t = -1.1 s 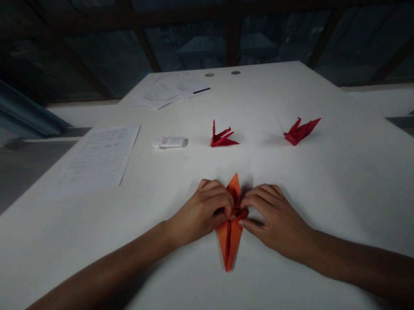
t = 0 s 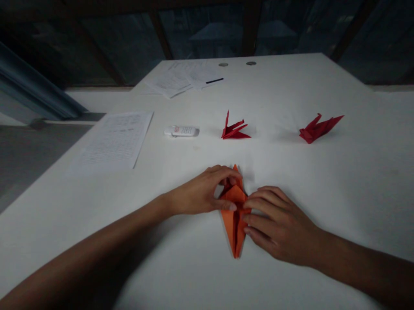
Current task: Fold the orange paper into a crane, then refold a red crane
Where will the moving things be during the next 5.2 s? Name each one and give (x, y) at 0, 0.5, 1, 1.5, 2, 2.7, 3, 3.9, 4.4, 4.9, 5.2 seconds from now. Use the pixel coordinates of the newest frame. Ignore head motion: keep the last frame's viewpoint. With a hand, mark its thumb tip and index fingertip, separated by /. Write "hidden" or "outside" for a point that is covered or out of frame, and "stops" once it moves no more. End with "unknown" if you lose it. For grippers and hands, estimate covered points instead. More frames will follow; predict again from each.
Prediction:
orange origami paper: (235, 212) (242, 211) (247, 208) (247, 214) (251, 219) (255, 210) (248, 206) (252, 193) (265, 200) (266, 202) (247, 188)
left hand: (235, 207)/(241, 181) (235, 207)/(244, 186) (239, 204)/(238, 194) (245, 210)/(245, 190) (243, 201)/(235, 194) (247, 203)/(248, 181) (239, 181)/(242, 170) (235, 182)/(241, 192) (258, 239)/(262, 184) (252, 218)/(256, 211) (239, 182)/(238, 174)
right hand: (249, 227)/(244, 225) (253, 208)/(246, 202) (259, 201)/(256, 206) (257, 214)/(249, 190) (255, 204)/(257, 198) (259, 195)/(256, 179) (256, 200)/(252, 185) (265, 187)/(266, 182) unknown

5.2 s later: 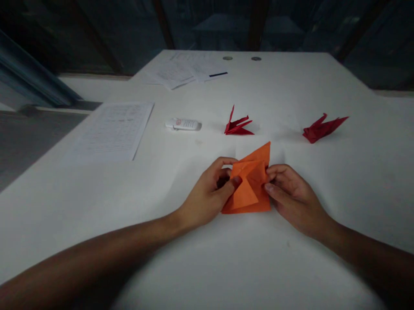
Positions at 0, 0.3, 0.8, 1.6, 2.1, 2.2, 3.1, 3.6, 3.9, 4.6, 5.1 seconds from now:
left hand: (242, 178)/(242, 170) (242, 180)/(248, 168) (245, 183)/(242, 167) (248, 194)/(248, 170) (245, 190)/(250, 188) (246, 189)/(250, 189) (245, 181)/(242, 179) (235, 167)/(237, 169) (238, 180)/(239, 163) (220, 166)/(238, 160) (236, 175)/(238, 167)
right hand: (265, 186)/(266, 177) (265, 184)/(261, 177) (266, 204)/(258, 182) (259, 195)/(258, 173) (260, 198)/(257, 196) (260, 197)/(258, 196) (264, 188)/(258, 186) (263, 203)/(260, 175) (263, 197)/(260, 188) (273, 184)/(265, 173) (276, 183)/(266, 170)

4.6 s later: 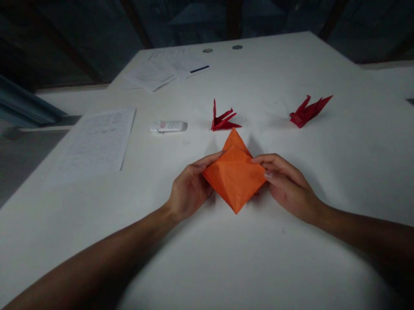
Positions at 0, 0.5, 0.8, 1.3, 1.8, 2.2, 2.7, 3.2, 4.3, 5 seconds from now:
orange origami paper: (235, 174) (240, 175) (243, 180) (236, 179) (236, 189) (235, 189) (243, 192) (242, 191) (238, 186) (240, 184)
left hand: (206, 164)/(225, 156) (224, 171)/(226, 163) (233, 178)/(229, 172) (226, 173)/(224, 170) (222, 180)/(228, 177) (228, 185)/(230, 184) (234, 197)/(241, 194) (238, 200)/(238, 199) (237, 197)/(237, 191) (219, 182)/(238, 177)
right hand: (262, 175)/(253, 165) (265, 173)/(253, 161) (257, 183)/(252, 167) (259, 195)/(249, 187) (267, 189)/(245, 191) (251, 192)/(246, 193) (251, 191)/(244, 188) (249, 199)/(246, 197) (244, 211)/(237, 177) (262, 188)/(245, 173)

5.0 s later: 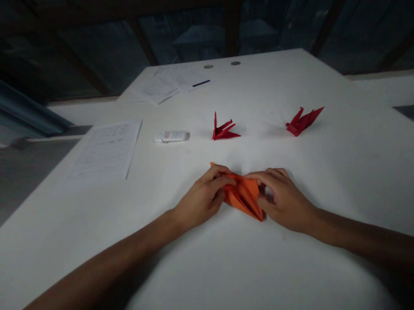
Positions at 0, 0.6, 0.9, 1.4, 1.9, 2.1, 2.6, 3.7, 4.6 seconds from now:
orange origami paper: (241, 191) (241, 196) (240, 195) (236, 189) (236, 196) (232, 192) (234, 201) (232, 192) (233, 187)
left hand: (220, 189)/(239, 185) (232, 205)/(228, 203) (237, 217)/(228, 204) (220, 194)/(228, 191) (231, 180)/(230, 175) (229, 173)/(227, 175) (236, 186)/(232, 164) (227, 164)/(221, 159) (225, 186)/(231, 172)
right hand: (262, 195)/(245, 180) (257, 184)/(248, 185) (257, 183)/(248, 185) (253, 189)/(251, 172) (252, 193)/(247, 182) (250, 200)/(244, 182) (252, 201)/(242, 186) (248, 206)/(239, 196) (246, 226)/(236, 217)

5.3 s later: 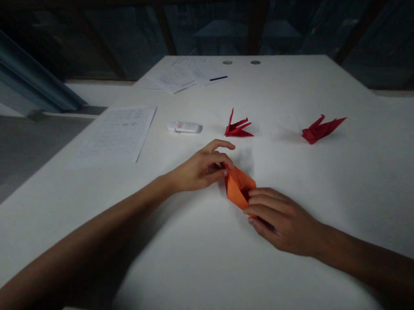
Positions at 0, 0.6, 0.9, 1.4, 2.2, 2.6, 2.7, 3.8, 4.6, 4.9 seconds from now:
orange origami paper: (240, 187) (238, 186) (241, 185) (242, 186) (247, 181) (248, 180) (250, 174) (245, 185) (246, 194) (249, 202)
left hand: (228, 176)/(235, 173) (223, 178)/(228, 175) (221, 170)/(228, 173) (223, 177)/(218, 178) (231, 180)/(231, 164) (228, 175)/(231, 162) (223, 174)/(230, 165) (232, 184)/(233, 184) (235, 194)/(243, 177) (240, 200)/(248, 184)
right hand: (253, 220)/(246, 218) (255, 214)/(250, 218) (259, 207)/(253, 212) (261, 203)/(259, 212) (256, 194)/(252, 175) (259, 186)/(262, 167) (260, 184)/(262, 166) (259, 196)/(253, 191) (259, 188)/(252, 181) (259, 191)/(254, 191)

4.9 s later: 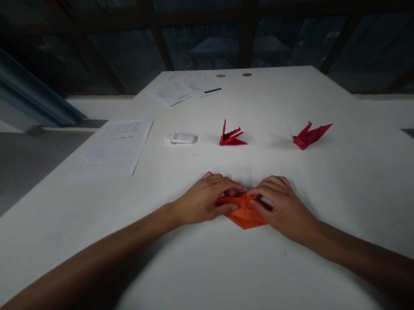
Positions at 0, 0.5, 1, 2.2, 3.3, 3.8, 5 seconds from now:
left hand: (236, 209)/(243, 192) (232, 202)/(239, 205) (239, 216)/(237, 211) (233, 219)/(241, 203) (233, 215)/(234, 211) (236, 219)/(228, 211) (237, 215)/(238, 210)
right hand: (254, 199)/(249, 199) (247, 227)/(244, 215) (252, 215)/(247, 218) (249, 219)/(244, 218) (250, 212)/(245, 213) (250, 207)/(240, 205) (252, 206)/(249, 209)

